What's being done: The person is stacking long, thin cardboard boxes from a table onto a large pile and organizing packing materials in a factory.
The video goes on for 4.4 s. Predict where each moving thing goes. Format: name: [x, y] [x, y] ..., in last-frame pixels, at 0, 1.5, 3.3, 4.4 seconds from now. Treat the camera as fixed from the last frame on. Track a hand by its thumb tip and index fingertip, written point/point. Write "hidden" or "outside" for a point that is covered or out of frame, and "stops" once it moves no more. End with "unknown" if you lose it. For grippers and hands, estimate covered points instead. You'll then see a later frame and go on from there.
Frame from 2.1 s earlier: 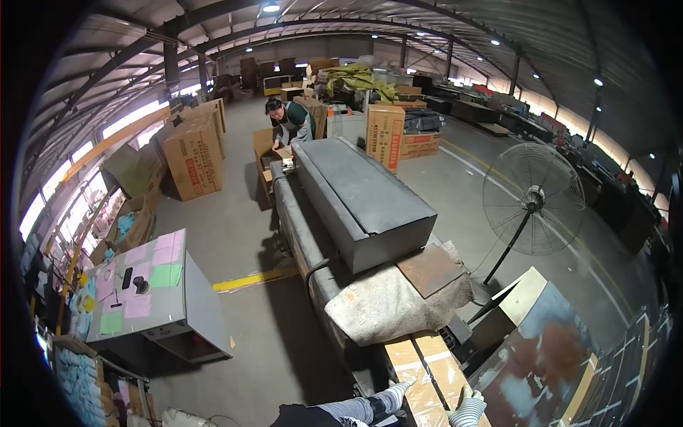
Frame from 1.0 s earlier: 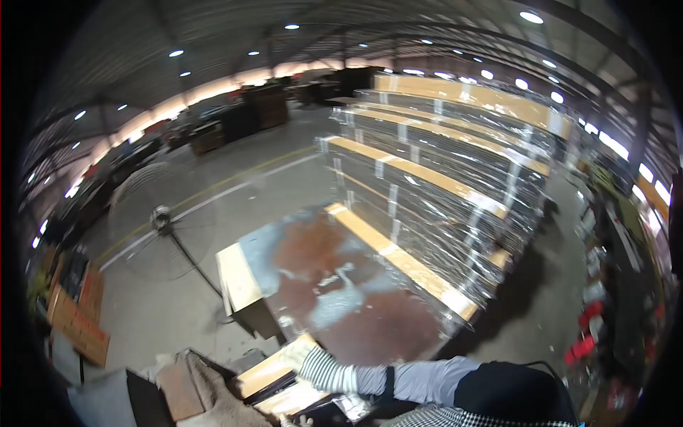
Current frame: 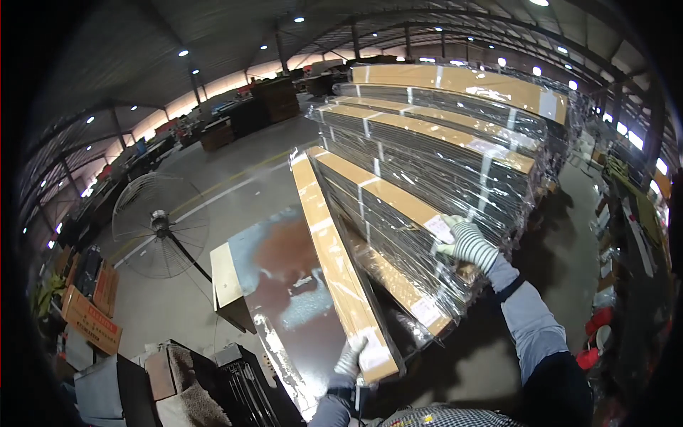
long thin wrapped cardboard box: [336, 262] [292, 397] outside hidden
long thin wrapped cardboard box: [381, 191] [319, 368] [243, 394] hidden
left hand: [360, 341]/[363, 332] [359, 402]/[369, 403] [256, 411]/[259, 416] [372, 339]/[382, 341]
right hand: [433, 257]/[440, 222] [419, 395]/[404, 364] [268, 389]/[248, 375] [453, 293]/[463, 264]

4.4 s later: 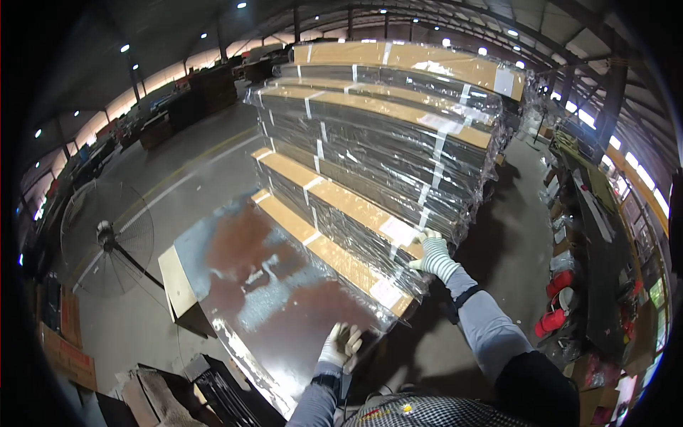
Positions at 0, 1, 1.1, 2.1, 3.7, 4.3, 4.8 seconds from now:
long thin wrapped cardboard box: [333, 195] [297, 315] [302, 321] [288, 412] outside [221, 416] [224, 417]
long thin wrapped cardboard box: hidden [313, 291] [318, 296] [291, 376] [234, 387] [210, 375] [203, 395]
left hand: [332, 325]/[343, 326] [388, 381]/[389, 377] [386, 377]/[387, 376] [328, 404]/[338, 401] [247, 418]/[256, 421] [221, 423]/[230, 422] [302, 379]/[310, 373]
right hand: [409, 267]/[415, 237] [407, 364]/[411, 330] [413, 365]/[415, 331] [381, 375]/[350, 352] [264, 400]/[233, 382] [220, 400]/[201, 383] [395, 289]/[407, 267]

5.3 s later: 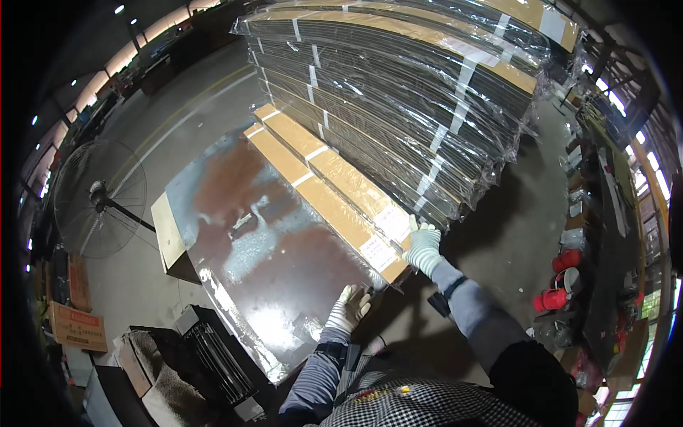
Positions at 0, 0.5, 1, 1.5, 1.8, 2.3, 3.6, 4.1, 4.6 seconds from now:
long thin wrapped cardboard box: [319, 196] [309, 241] [311, 266] [309, 301] [292, 346] [270, 366] [247, 349] [240, 329] hidden
long thin wrapped cardboard box: [335, 169] [323, 207] [314, 237] [309, 280] [273, 325] [242, 352] [222, 338] [189, 335] hidden
long thin wrapped cardboard box: [395, 29] [395, 29] [395, 29] [395, 29] [395, 29] [395, 29] [395, 29] [395, 29] [321, 11]
left hand: [340, 290]/[350, 288] [368, 324]/[358, 320] [386, 344]/[380, 335] [347, 331]/[353, 329] [335, 360]/[340, 357] [255, 383]/[263, 371] [226, 379]/[239, 372] [177, 311]/[182, 301] [282, 307]/[280, 303]
right hand: [397, 258]/[411, 222] [377, 282]/[387, 242] [409, 317]/[413, 279] [391, 334]/[389, 291] [387, 341]/[364, 305] [284, 359]/[252, 339] [241, 364]/[215, 343] [185, 365]/[165, 351] [440, 103]/[459, 61]

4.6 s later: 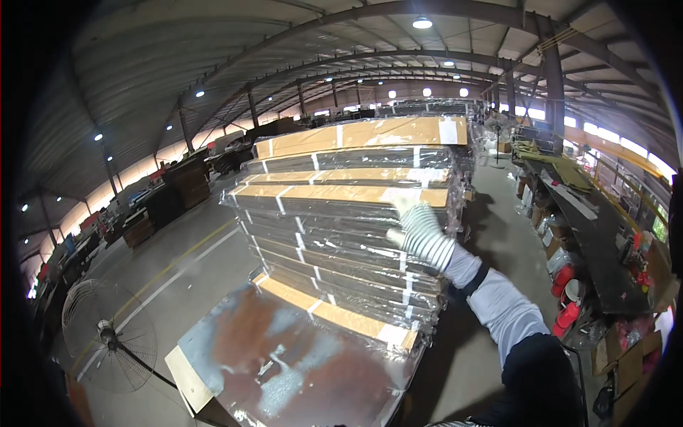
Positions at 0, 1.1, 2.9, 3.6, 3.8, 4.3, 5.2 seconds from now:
long thin wrapped cardboard box: [336, 194] [341, 388] outside hidden hidden hidden hidden
stack of long thin wrapped boxes: [333, 226] [333, 226] [333, 226] [333, 226] [354, 246] [351, 267] [359, 322]
left hand: [337, 420]/[335, 417] outside outside [353, 268]/[353, 248] [422, 219]/[408, 212] [417, 255]/[400, 239] [352, 247]/[335, 229]
right hand: [420, 236]/[423, 205] [433, 409]/[417, 381] outside [473, 296]/[467, 293] [462, 300]/[460, 299] [441, 317]/[435, 320] [475, 266]/[473, 260]

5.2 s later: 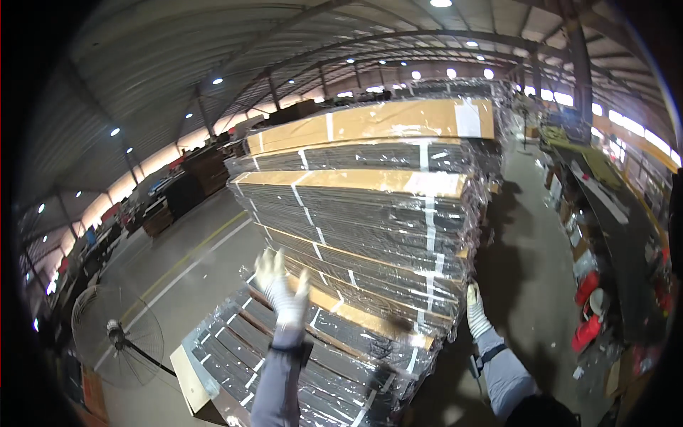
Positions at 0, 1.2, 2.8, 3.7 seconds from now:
stack of long thin wrapped boxes: [315, 368] [292, 374] [268, 373] [268, 373]
left hand: [307, 276]/[283, 257] outside outside unknown
right hand: [469, 287]/[468, 277] outside/[330, 425] outside unknown

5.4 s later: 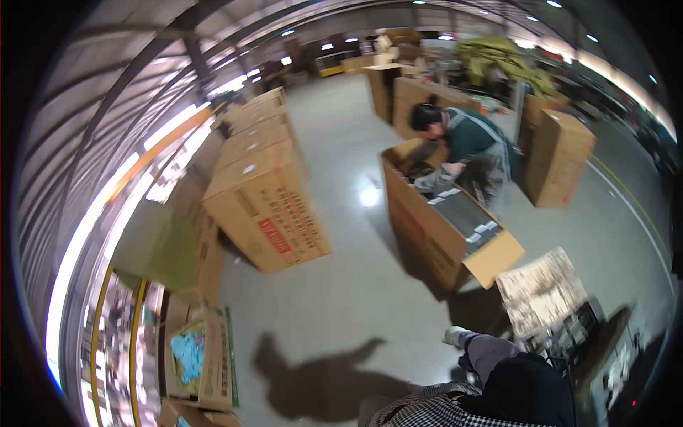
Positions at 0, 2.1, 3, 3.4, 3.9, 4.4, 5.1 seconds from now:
large empty printed carton: [267, 213] [260, 147] [296, 160] [311, 175] [319, 179] [338, 193] [367, 116]
left hand: [355, 426]/[351, 419] [233, 205]/[235, 203] [266, 159]/[270, 163] [290, 162]/[293, 167] [305, 174]/[311, 183] [322, 175]/[325, 170] [376, 171]/[375, 170]
right hand: [456, 342]/[459, 338] [336, 165]/[344, 173] [353, 297]/[349, 304] [338, 335]/[334, 337] [318, 324]/[317, 330] [330, 366]/[332, 372] [422, 209]/[431, 211]

